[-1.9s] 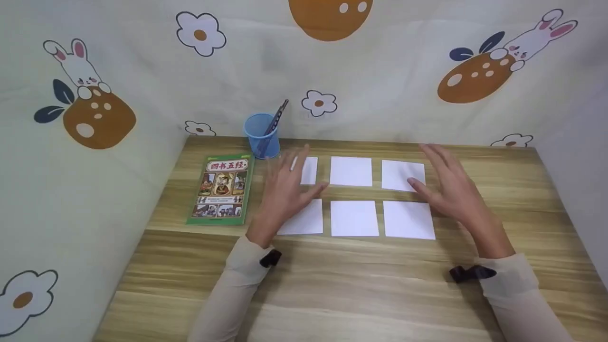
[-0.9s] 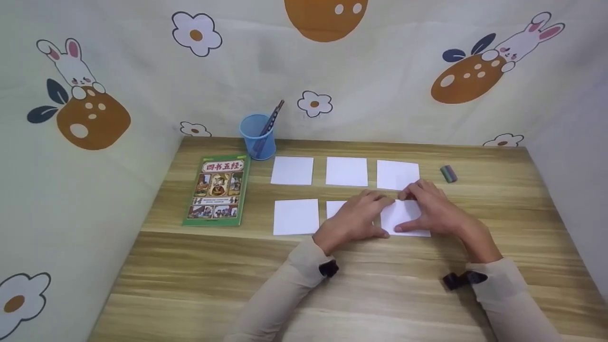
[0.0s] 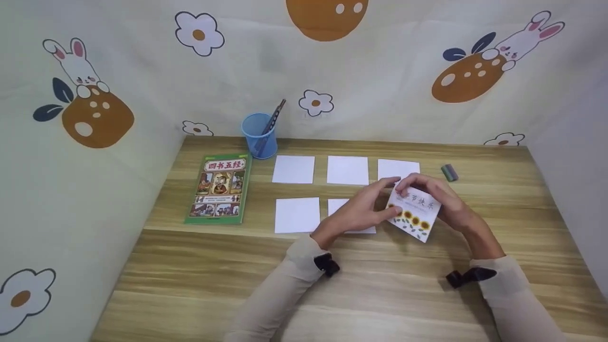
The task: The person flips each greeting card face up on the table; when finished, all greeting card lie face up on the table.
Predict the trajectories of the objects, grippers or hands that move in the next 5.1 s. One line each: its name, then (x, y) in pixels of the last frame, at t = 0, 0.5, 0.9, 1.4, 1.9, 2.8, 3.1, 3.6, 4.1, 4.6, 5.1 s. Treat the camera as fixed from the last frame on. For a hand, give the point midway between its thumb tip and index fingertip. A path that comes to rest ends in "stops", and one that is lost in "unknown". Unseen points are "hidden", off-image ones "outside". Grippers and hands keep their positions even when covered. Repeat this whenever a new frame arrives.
greeting card with sunflowers: (413, 212) (398, 208) (405, 209) (400, 208) stops
greeting card with red calligraphy 老师您辛苦了: (349, 216) (349, 216) (352, 215) (349, 214) (348, 208) stops
left hand: (396, 195) (382, 198) (377, 203) (349, 230) (347, 215) (343, 192) (353, 183) (344, 196) (339, 204) (334, 208) (291, 217)
right hand: (407, 188) (396, 201) (400, 202) (399, 199) (392, 191) (348, 202) (350, 191) (358, 193) (353, 209) (357, 206) (330, 215)

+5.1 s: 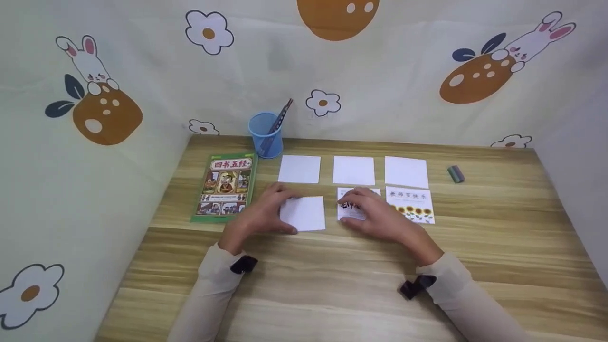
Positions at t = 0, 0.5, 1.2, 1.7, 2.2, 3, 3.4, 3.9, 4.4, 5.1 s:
greeting card with plum blossom branches: (302, 214) (301, 209) (299, 206) (298, 203) (299, 202) (304, 191) (305, 203) stops
left hand: (297, 216) (293, 212) (290, 205) (288, 204) (289, 192) (299, 197) (294, 205) (296, 203) (338, 193) (393, 187)
right hand: (336, 215) (314, 215) (309, 211) (301, 222) (301, 216) (316, 191) (314, 204) (306, 216) (367, 194) (412, 184)

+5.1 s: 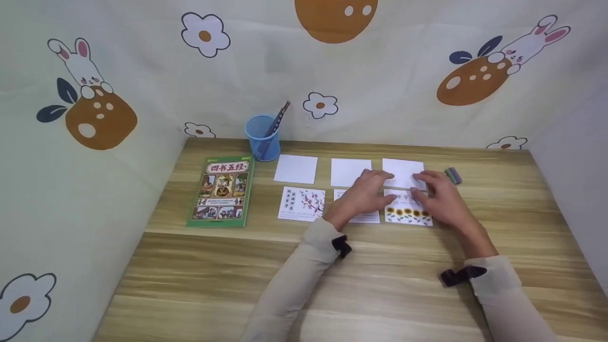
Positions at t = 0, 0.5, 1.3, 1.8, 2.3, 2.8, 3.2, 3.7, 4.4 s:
greeting card with pink carnations: (403, 174) (403, 173) (406, 171) (409, 160) (406, 166) (402, 172) stops
left hand: (391, 189) (397, 189) (394, 173) (404, 168) (398, 193) (389, 201) (374, 194) (335, 183) (343, 177)
right hand: (410, 186) (408, 187) (409, 186) (407, 173) (413, 174) (406, 190) (403, 185) (362, 184) (353, 192)

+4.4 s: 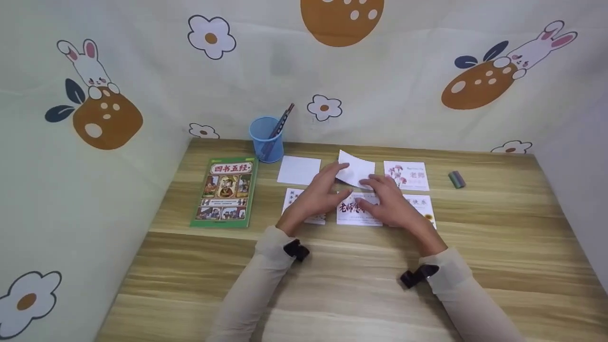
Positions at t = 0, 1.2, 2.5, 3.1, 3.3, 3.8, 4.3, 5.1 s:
left hand: (346, 180) (349, 185) (342, 199) (312, 188) (294, 186) (283, 184) (285, 185) (290, 169)
right hand: (356, 195) (360, 178) (358, 194) (351, 189) (336, 193) (305, 199) stops

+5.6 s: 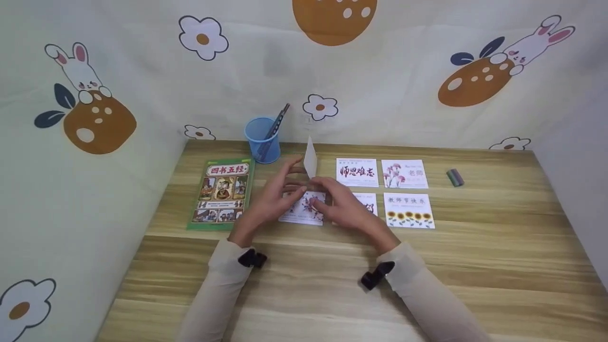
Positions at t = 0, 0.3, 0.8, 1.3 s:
left hand: (300, 175) (306, 184) (310, 191) (299, 196)
right hand: (306, 193) (317, 181) (321, 171) (317, 187)

